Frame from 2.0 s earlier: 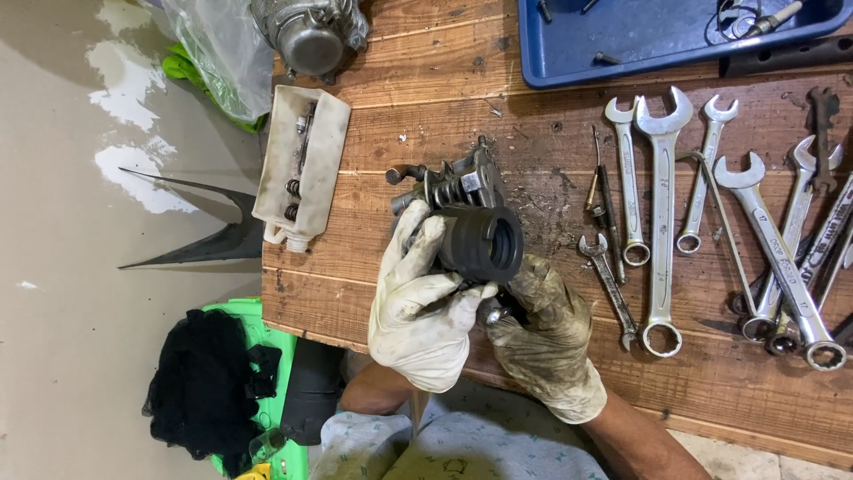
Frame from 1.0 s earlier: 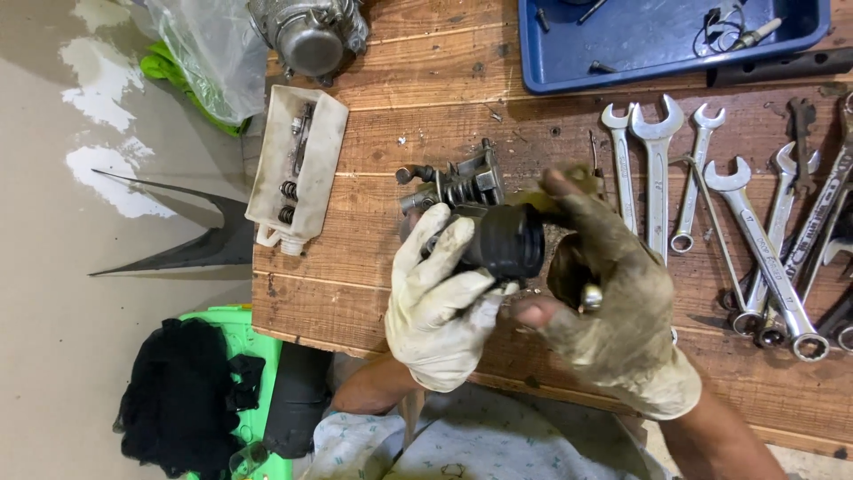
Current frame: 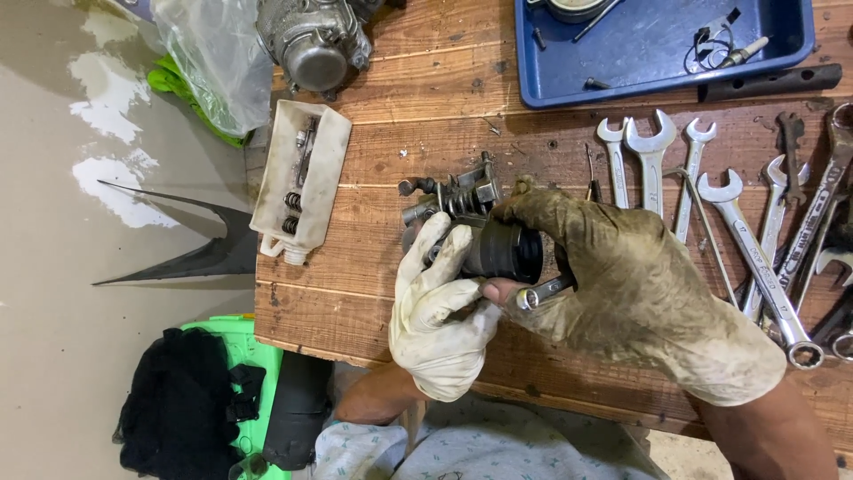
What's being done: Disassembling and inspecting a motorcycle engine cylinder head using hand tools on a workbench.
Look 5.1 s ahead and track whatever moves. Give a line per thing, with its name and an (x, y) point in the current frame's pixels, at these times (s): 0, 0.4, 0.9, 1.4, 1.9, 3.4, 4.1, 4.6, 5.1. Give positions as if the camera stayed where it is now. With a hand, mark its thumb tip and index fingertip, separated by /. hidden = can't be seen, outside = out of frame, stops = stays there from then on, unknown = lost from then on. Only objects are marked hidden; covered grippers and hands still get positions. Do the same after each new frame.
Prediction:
left hand: (485, 286)/(487, 306) (488, 282)/(486, 308) (475, 284)/(492, 320) (496, 288)/(486, 288) (487, 287)/(435, 249) (483, 294)/(470, 275) (472, 290)/(461, 265) (471, 289)/(437, 260) (477, 287)/(469, 293)

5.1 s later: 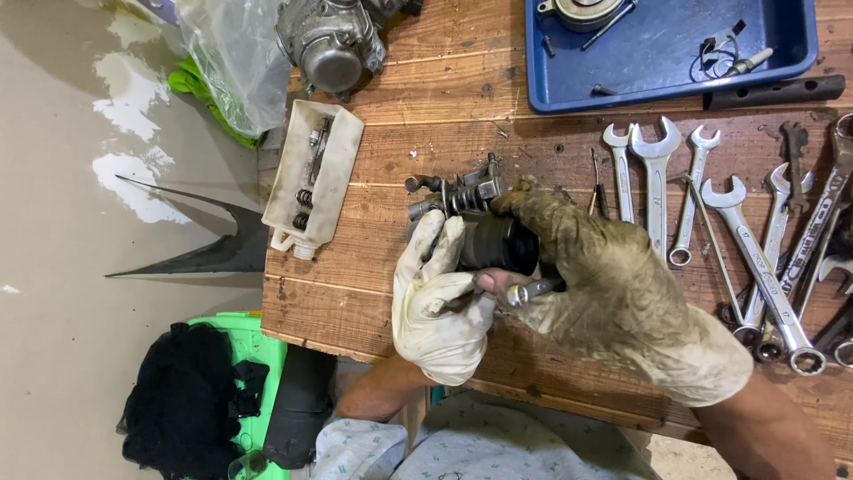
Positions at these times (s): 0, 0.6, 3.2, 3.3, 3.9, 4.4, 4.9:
aluminium cylinder head: (457, 211) (416, 215) (396, 252) stops
intake manifold with black rubber boot: (496, 244) (505, 228) (438, 262) (434, 257) (424, 247) (475, 233) (531, 264)
small silver combination wrench: (538, 288) (540, 270) (479, 314) (472, 307) (459, 322) (506, 306) (559, 339)
dark manifold bolt: hidden (467, 279) (406, 320) (388, 316) (415, 310) (325, 305) (631, 5)
left hand: (480, 279)/(472, 284) (478, 277)/(469, 260) (392, 319)/(400, 269) (415, 313)/(422, 303) (428, 314)/(407, 252) (375, 294)/(361, 280) (605, 20)/(596, 26)
right hand: (487, 278)/(496, 193) (478, 265)/(484, 206) (431, 287)/(459, 233) (430, 282)/(452, 227) (425, 276)/(448, 227) (478, 265)/(508, 212) (537, 304)/(561, 260)

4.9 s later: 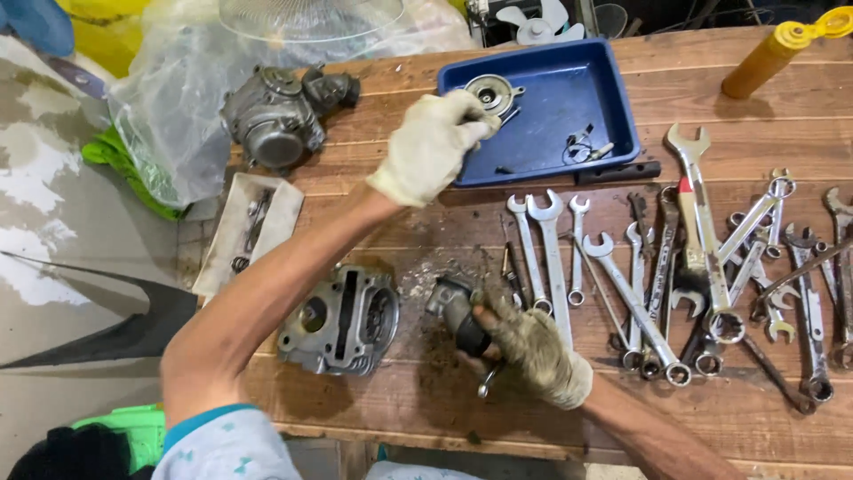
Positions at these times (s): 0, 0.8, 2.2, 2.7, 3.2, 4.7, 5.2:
intake manifold with black rubber boot: (460, 313) (535, 255) (538, 257) (535, 257) (537, 267) (515, 257) (515, 252)
left hand: (493, 126)/(488, 130) (533, 206)/(535, 205) (522, 250)/(523, 215) (520, 251)/(525, 215) (531, 264)/(535, 232) (502, 232)/(509, 206) (492, 226)/(506, 200)
right hand: (469, 350)/(482, 306) (584, 239)/(561, 251) (573, 247)/(532, 277) (567, 251)/(530, 272) (558, 253)/(526, 265) (554, 263)/(532, 263) (549, 261)/(533, 260)

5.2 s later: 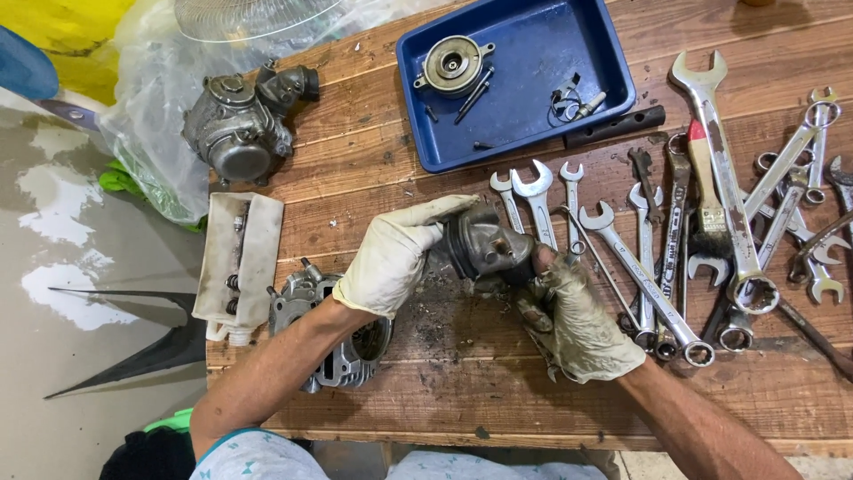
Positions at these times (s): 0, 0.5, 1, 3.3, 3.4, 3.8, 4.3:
small silver combination wrench: hidden hidden hidden (471, 313) (469, 340) (450, 374) (461, 364)
left hand: (455, 226)/(468, 193) (425, 211)/(434, 177) (386, 269)/(401, 241) (265, 337)/(255, 307) (269, 331)/(259, 305) (260, 330)/(262, 302) (252, 333)/(258, 304)
right hand: (530, 251)/(517, 249) (537, 248)/(515, 254) (528, 243)/(519, 243) (450, 323)/(458, 321) (472, 332)/(465, 331) (453, 357)/(437, 343) (449, 361)/(431, 344)

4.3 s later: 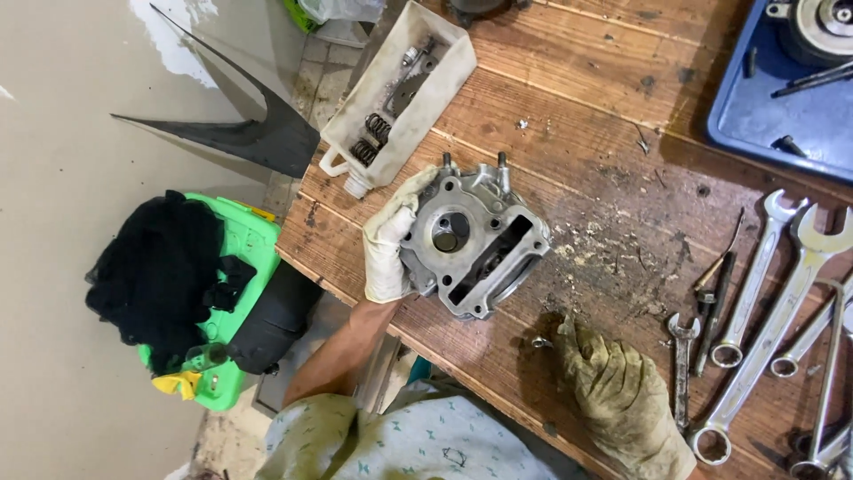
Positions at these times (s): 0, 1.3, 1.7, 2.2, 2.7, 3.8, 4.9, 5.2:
aluminium cylinder head: (473, 240) (475, 246) (474, 241) (471, 241) (486, 244) (564, 204) (562, 173) (555, 171)
small silver combination wrench: (549, 343) (564, 312) (559, 311) (614, 333) stops
left hand: (416, 206)/(430, 175) (427, 202)/(444, 172) (427, 202)/(447, 170) (394, 186)/(436, 164) (401, 186)/(437, 151) (520, 161)/(547, 136) (529, 118)/(546, 94) (498, 98)/(512, 68)
right hand: (577, 352)/(571, 325) (565, 340)/(578, 302) (545, 324)/(558, 290) (459, 311)/(561, 260) (568, 261)/(468, 194) (505, 271)/(680, 237) (827, 347)/outside (788, 296)/(786, 310)

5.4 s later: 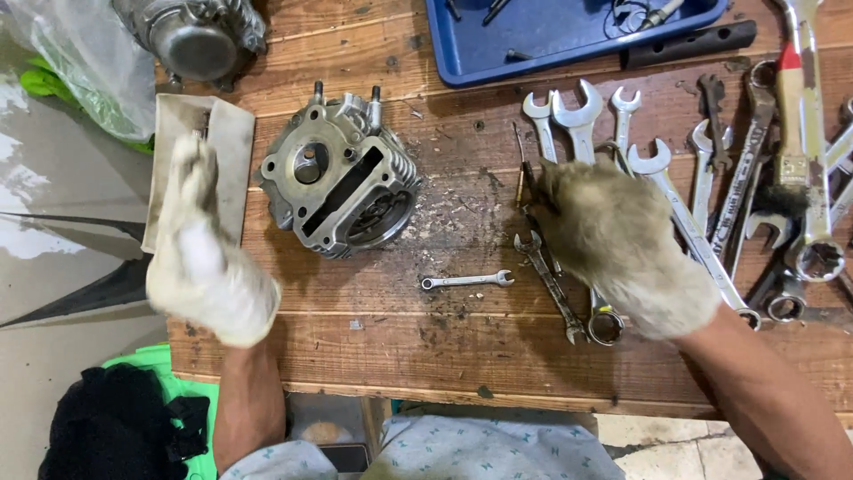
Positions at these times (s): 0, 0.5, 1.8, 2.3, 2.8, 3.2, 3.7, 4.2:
long steel puller bolt: (533, 193) (538, 213) (457, 249) (443, 259) (432, 262) (426, 259) stops
left hand: (197, 205)/(197, 170) (465, 324)/(472, 286) (473, 268)/(479, 251) (434, 249)/(452, 241) (421, 242)/(437, 240) (414, 239)/(429, 236) stops
right hand: (527, 197)/(560, 213) (533, 244)/(581, 258) (482, 291)/(499, 264) (468, 317)/(491, 291) (459, 307)/(468, 286) (455, 305)/(469, 284) (442, 308)/(470, 283) (446, 307)/(462, 289)

